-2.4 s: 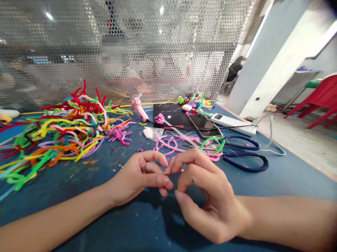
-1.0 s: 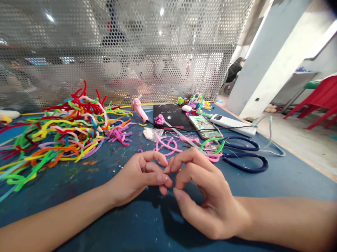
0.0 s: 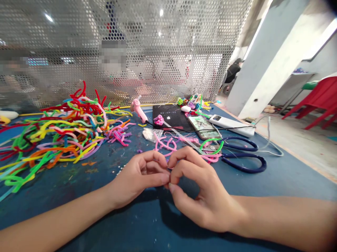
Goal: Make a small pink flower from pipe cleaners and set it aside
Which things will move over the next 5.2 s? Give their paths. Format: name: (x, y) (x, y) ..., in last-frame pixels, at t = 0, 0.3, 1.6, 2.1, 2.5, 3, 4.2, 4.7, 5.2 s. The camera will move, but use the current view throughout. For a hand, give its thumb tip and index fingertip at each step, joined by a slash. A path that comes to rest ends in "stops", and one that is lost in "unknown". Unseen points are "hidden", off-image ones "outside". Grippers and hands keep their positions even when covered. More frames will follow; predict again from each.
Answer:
thin clear beading line: hidden hidden hidden hidden hidden hidden (167, 189) (162, 194) (162, 195)
small white bead: hidden hidden hidden hidden hidden hidden (161, 192) (155, 187) (155, 189)
left hand: (172, 178)/(166, 168) (170, 166)/(163, 160) (161, 160)/(152, 149) (162, 161)/(155, 151) (121, 151)/(121, 151) (114, 173)/(113, 173) (161, 197)/(155, 184) (151, 190)/(148, 177) (154, 192)/(151, 181)
right hand: (176, 185)/(175, 190) (169, 174)/(169, 179) (185, 173)/(172, 165) (164, 168)/(162, 168) (174, 155)/(174, 163) (165, 161)/(168, 170) (167, 188)/(168, 193) (163, 200)/(163, 173) (160, 202)/(162, 175)

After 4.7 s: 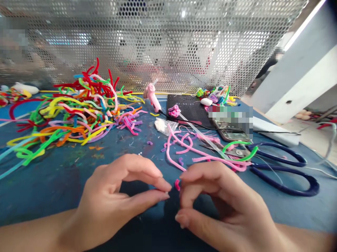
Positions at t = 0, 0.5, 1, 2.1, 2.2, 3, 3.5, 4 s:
small white bead: (168, 193) (169, 196) (170, 197) (172, 205) hidden hidden hidden hidden
left hand: (163, 195)/(161, 179) (166, 199)/(165, 186) (166, 202)/(166, 185) (168, 199)/(170, 206) unknown
right hand: (178, 213)/(184, 181) (174, 216)/(182, 183) (177, 213)/(182, 186) (173, 208)/(174, 187) (173, 205)/(173, 187) (174, 220)/(168, 197) (182, 185)/(178, 195) (179, 187)/(175, 197)

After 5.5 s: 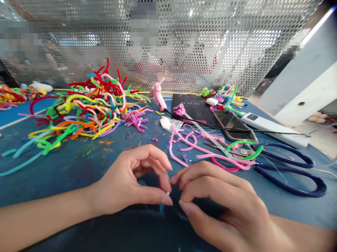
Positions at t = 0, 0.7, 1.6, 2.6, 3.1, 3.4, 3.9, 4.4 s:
left hand: (171, 202)/(169, 171) (175, 202)/(169, 170) (173, 200)/(171, 176) (163, 193)/(174, 204) (155, 192)/(171, 205) unknown
right hand: (185, 201)/(182, 209) (180, 199)/(177, 205) (175, 212)/(180, 197) (176, 211)/(167, 174) (169, 211)/(166, 178) (168, 200)/(171, 199) (180, 205)/(169, 176) (180, 183)/(178, 190)

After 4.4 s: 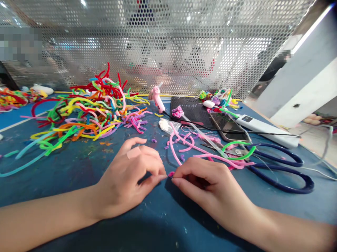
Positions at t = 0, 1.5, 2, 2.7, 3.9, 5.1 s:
thin clear beading line: hidden hidden (174, 185) (178, 199) stops
left hand: (159, 170)/(157, 177) (135, 153)/(134, 154) (163, 171)/(157, 173) (171, 197)/(164, 181) (167, 205)/(165, 184) (166, 198)/(159, 207)
right hand: (177, 180)/(176, 188) (177, 186)/(175, 193) (182, 185)/(180, 191) (185, 198)/(184, 205) (185, 202)/(184, 208) (183, 204)/(180, 213)

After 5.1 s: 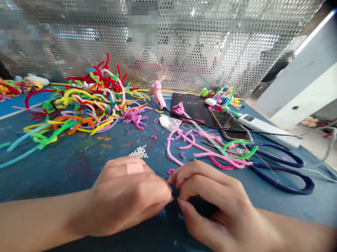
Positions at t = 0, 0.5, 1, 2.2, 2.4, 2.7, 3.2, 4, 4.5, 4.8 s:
thin clear beading line: (176, 198) hidden hidden hidden hidden hidden hidden (188, 170) (186, 173) (185, 173)
left hand: (166, 196)/(159, 205) (166, 195)/(164, 204) (165, 201)/(171, 204) (164, 182)/(156, 197) unknown
right hand: (184, 202)/(181, 212) (181, 202)/(177, 209) (179, 195)/(175, 203) (184, 207)/(170, 171) (176, 204)/(168, 180) (200, 199)/(174, 178) (199, 157)/(185, 158) (192, 153)/(192, 163) (187, 157)/(189, 167) (186, 158)/(187, 168)

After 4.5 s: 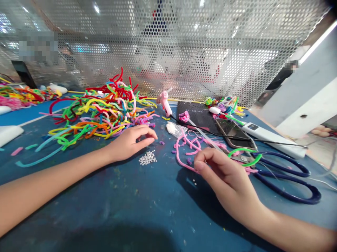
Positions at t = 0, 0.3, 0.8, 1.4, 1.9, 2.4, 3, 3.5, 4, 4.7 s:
thin clear beading line: (194, 176) (193, 175) (193, 175) (195, 176) hidden hidden (200, 200) (201, 202) (196, 201) (191, 198)
left hand: (155, 139)/(156, 141) (158, 149)/(154, 149) (155, 134)/(154, 138) (174, 161)/(166, 152) (185, 199)/(177, 174) (180, 198)/(178, 177) (186, 193)/(178, 174) (187, 189)/(179, 171) (181, 194)/(198, 200) (182, 194)/(194, 203)
right hand: (195, 161)/(197, 171) (194, 162)/(195, 171) (194, 163)/(195, 172) (201, 177)/(200, 182) (202, 202)/(203, 206) (199, 200)/(199, 205) (209, 203)/(214, 213) (204, 204)/(207, 211) (202, 204)/(204, 214) (200, 199)/(197, 207)

